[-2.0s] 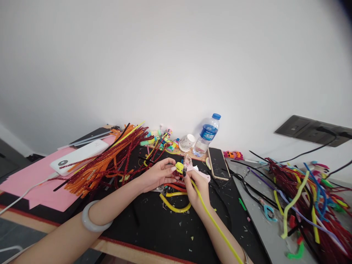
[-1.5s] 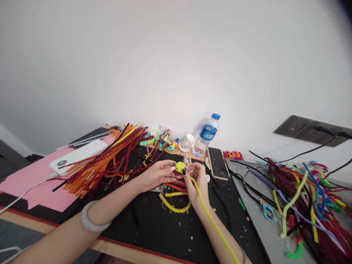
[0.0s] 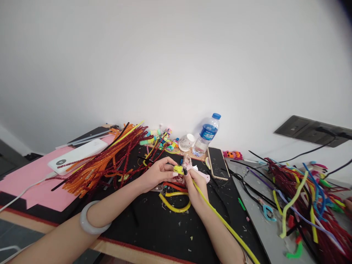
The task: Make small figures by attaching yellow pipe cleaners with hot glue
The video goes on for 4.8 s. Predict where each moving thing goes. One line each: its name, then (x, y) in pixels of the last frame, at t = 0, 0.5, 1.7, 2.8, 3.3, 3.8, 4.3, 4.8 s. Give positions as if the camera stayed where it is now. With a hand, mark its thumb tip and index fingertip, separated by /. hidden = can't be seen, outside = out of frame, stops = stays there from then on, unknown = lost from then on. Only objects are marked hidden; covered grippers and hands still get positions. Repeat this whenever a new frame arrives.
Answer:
yellow pipe cleaner figure with long tail: (179, 170) (179, 170) (180, 170) (181, 170) (179, 169) (171, 157) stops
left hand: (177, 174)/(176, 168) (177, 174)/(173, 169) (177, 173)/(181, 165) (178, 173)/(182, 166) (177, 174)/(181, 167) (170, 159)/(169, 153) stops
right hand: (187, 173)/(189, 184) (186, 172)/(188, 185) (185, 173)/(179, 169) (185, 174)/(180, 172) (184, 180)/(182, 186) (196, 178)/(195, 163) (190, 172)/(190, 169) (188, 175)/(187, 173)

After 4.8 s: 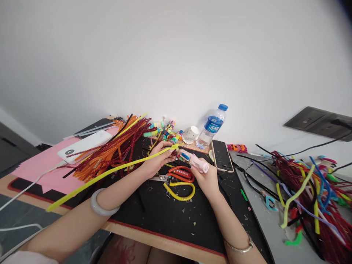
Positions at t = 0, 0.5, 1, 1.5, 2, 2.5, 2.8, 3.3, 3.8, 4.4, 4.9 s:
yellow pipe cleaner figure with long tail: (174, 148) (174, 148) (174, 147) (173, 146) (176, 150) (182, 156) (182, 156) (183, 157) stops
left hand: (174, 150)/(172, 147) (173, 150)/(172, 146) (173, 150)/(172, 146) (173, 149)/(170, 145) (175, 153)/(174, 149) (180, 160)/(180, 156) (179, 157)/(178, 153) (178, 158)/(180, 152) stops
right hand: (192, 166)/(191, 165) (192, 166)/(192, 164) (192, 165)/(193, 164) (196, 163)/(196, 160) (199, 170)/(196, 154) (188, 168)/(191, 174) (195, 163)/(195, 173) (193, 162)/(192, 171) (192, 163)/(191, 173) stops

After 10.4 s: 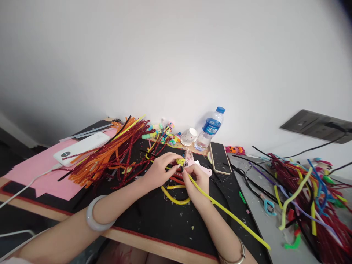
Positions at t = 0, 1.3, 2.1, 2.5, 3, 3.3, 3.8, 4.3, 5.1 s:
yellow pipe cleaner figure with long tail: (181, 162) (171, 149) (172, 149) (172, 149) (171, 148) (169, 147) (168, 147) (176, 155) (179, 156)
left hand: (177, 165)/(183, 159) (170, 151)/(170, 145) (171, 152)/(171, 146) (170, 151)/(170, 145) (170, 151)/(170, 145) (169, 150)/(169, 144) (167, 149)/(167, 144) (176, 159)/(178, 153) (175, 158)/(177, 151)
right hand: (184, 171)/(184, 176) (190, 169)/(189, 165) (187, 169)/(188, 167) (188, 169)/(188, 166) (189, 168)/(189, 168) (189, 167)/(190, 166) (194, 170)/(195, 157) (188, 170)/(186, 175) (192, 164)/(191, 172)

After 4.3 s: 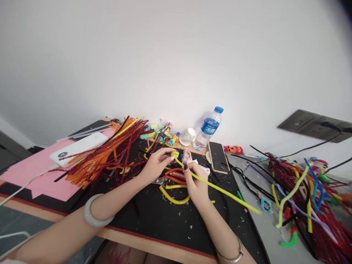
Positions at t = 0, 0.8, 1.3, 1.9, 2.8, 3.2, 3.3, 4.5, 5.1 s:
yellow pipe cleaner figure with long tail: (175, 155) (177, 156) (178, 158) (179, 160) stops
left hand: (174, 158)/(176, 152) (173, 158)/(176, 150) (173, 160)/(177, 151) (174, 161)/(178, 154) (174, 162)/(178, 154) (173, 162)/(178, 154) (173, 162)/(178, 154) (177, 162)/(181, 157) (180, 169)/(181, 158)
right hand: (187, 169)/(185, 175) (191, 163)/(189, 171) (189, 164)/(188, 172) (189, 164)/(187, 169) (185, 165)/(184, 170) (184, 165)/(183, 164) (185, 165)/(184, 165) (186, 166)/(182, 170) (185, 166)/(181, 168)

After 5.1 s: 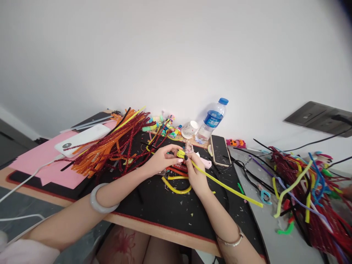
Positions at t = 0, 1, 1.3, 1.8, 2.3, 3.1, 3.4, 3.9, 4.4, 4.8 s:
left hand: (182, 161)/(183, 150) (181, 157)/(182, 149) (180, 157)/(182, 149) stops
right hand: (187, 158)/(183, 160) (188, 158)/(186, 165) (187, 157)/(186, 166) (188, 158)/(186, 165) (187, 159)/(185, 165) (184, 164)/(182, 166) (184, 163)/(182, 166) (185, 163)/(185, 169) stops

